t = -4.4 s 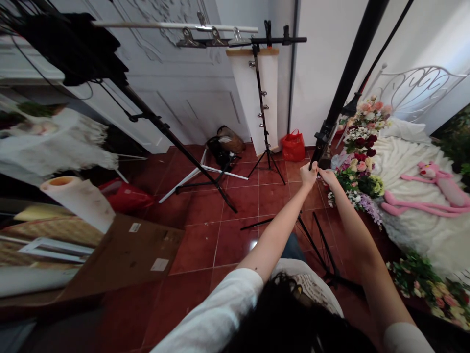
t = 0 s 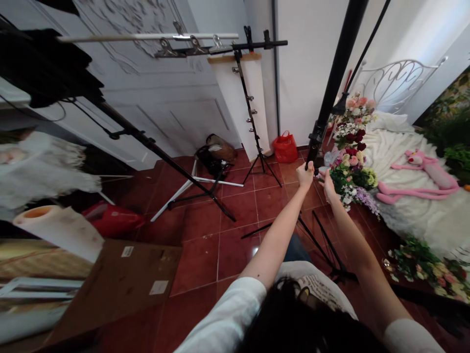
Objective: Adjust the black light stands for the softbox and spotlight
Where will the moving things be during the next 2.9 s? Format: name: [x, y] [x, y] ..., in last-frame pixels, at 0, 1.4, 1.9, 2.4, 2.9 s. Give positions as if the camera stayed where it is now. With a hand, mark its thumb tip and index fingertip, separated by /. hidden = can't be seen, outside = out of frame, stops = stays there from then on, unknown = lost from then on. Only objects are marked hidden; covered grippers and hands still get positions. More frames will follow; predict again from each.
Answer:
black softbox light stand: [316, 137] [316, 147] [315, 145] [314, 148] [312, 148]
left hand: [311, 158]/[313, 172] [301, 157]/[308, 159] unknown

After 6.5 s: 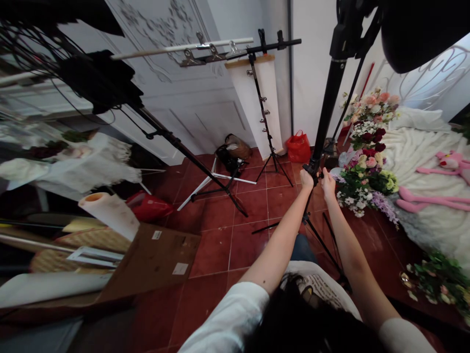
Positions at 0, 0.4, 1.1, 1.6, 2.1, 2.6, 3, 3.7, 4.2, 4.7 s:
black softbox light stand: [318, 149] [319, 150] [316, 160] stops
left hand: [310, 167]/[315, 171] [309, 168]/[316, 172] [317, 203]/[314, 196] outside outside outside outside outside unknown
right hand: [325, 172]/[324, 182] [354, 237]/[350, 238] [399, 299]/[390, 284] outside/[436, 349] outside outside outside outside outside outside

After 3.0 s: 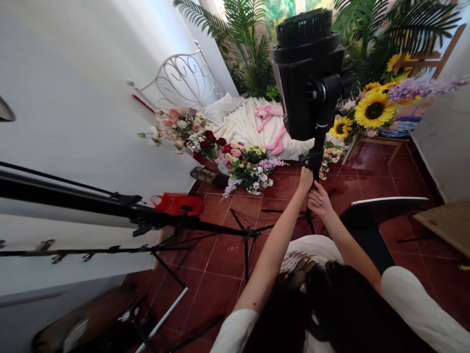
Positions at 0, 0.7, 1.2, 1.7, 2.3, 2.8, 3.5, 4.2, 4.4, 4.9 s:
black light stand with spotlight: [317, 155] [317, 157] [315, 151] [312, 147] [314, 137] [317, 139] [317, 144] [317, 146] stops
right hand: [314, 182]/[320, 195] [314, 188]/[321, 186] [302, 155]/[312, 148] [298, 155]/[310, 149] [300, 124]/[308, 114] [313, 174]/[325, 169] [305, 195]/[315, 203] [322, 185]/[327, 198] [312, 194]/[322, 199] [312, 189]/[322, 197]

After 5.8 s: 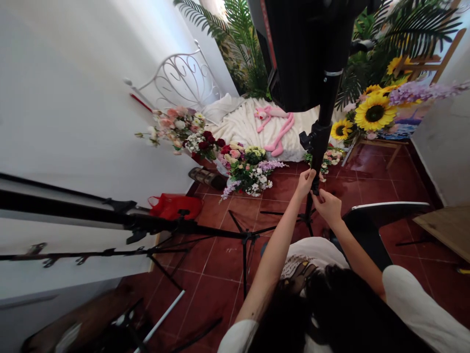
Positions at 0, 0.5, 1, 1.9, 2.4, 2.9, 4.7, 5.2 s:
black softbox light stand: [138, 222] [138, 222] [138, 222] [138, 222] [138, 222] [135, 222] [143, 204] [142, 205]
black light stand with spotlight: [319, 153] [319, 151] [319, 149] [278, 207] stops
left hand: [313, 171]/[320, 180] [313, 169]/[320, 178] [313, 169]/[320, 178] [263, 200]/[268, 203] [168, 253]/[173, 249] [134, 229]/[165, 212] [172, 219]/[180, 214] [175, 222]/[181, 213]
right hand: [313, 193]/[319, 202] [314, 190]/[316, 200] [311, 188]/[320, 204] [313, 189]/[317, 207] [291, 204]/[301, 213] [277, 210]/[289, 217] [179, 209]/[198, 212] unknown

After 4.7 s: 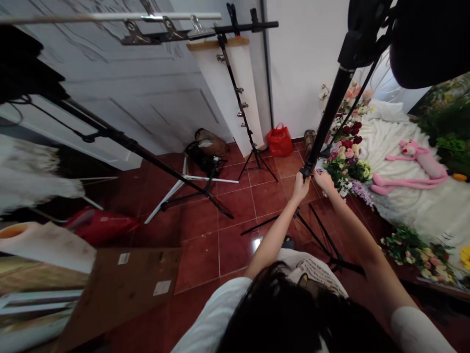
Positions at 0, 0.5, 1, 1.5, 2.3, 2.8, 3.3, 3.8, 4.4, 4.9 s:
black softbox light stand: [315, 152] [317, 155] [317, 155] [317, 154] [317, 154] [322, 143] stops

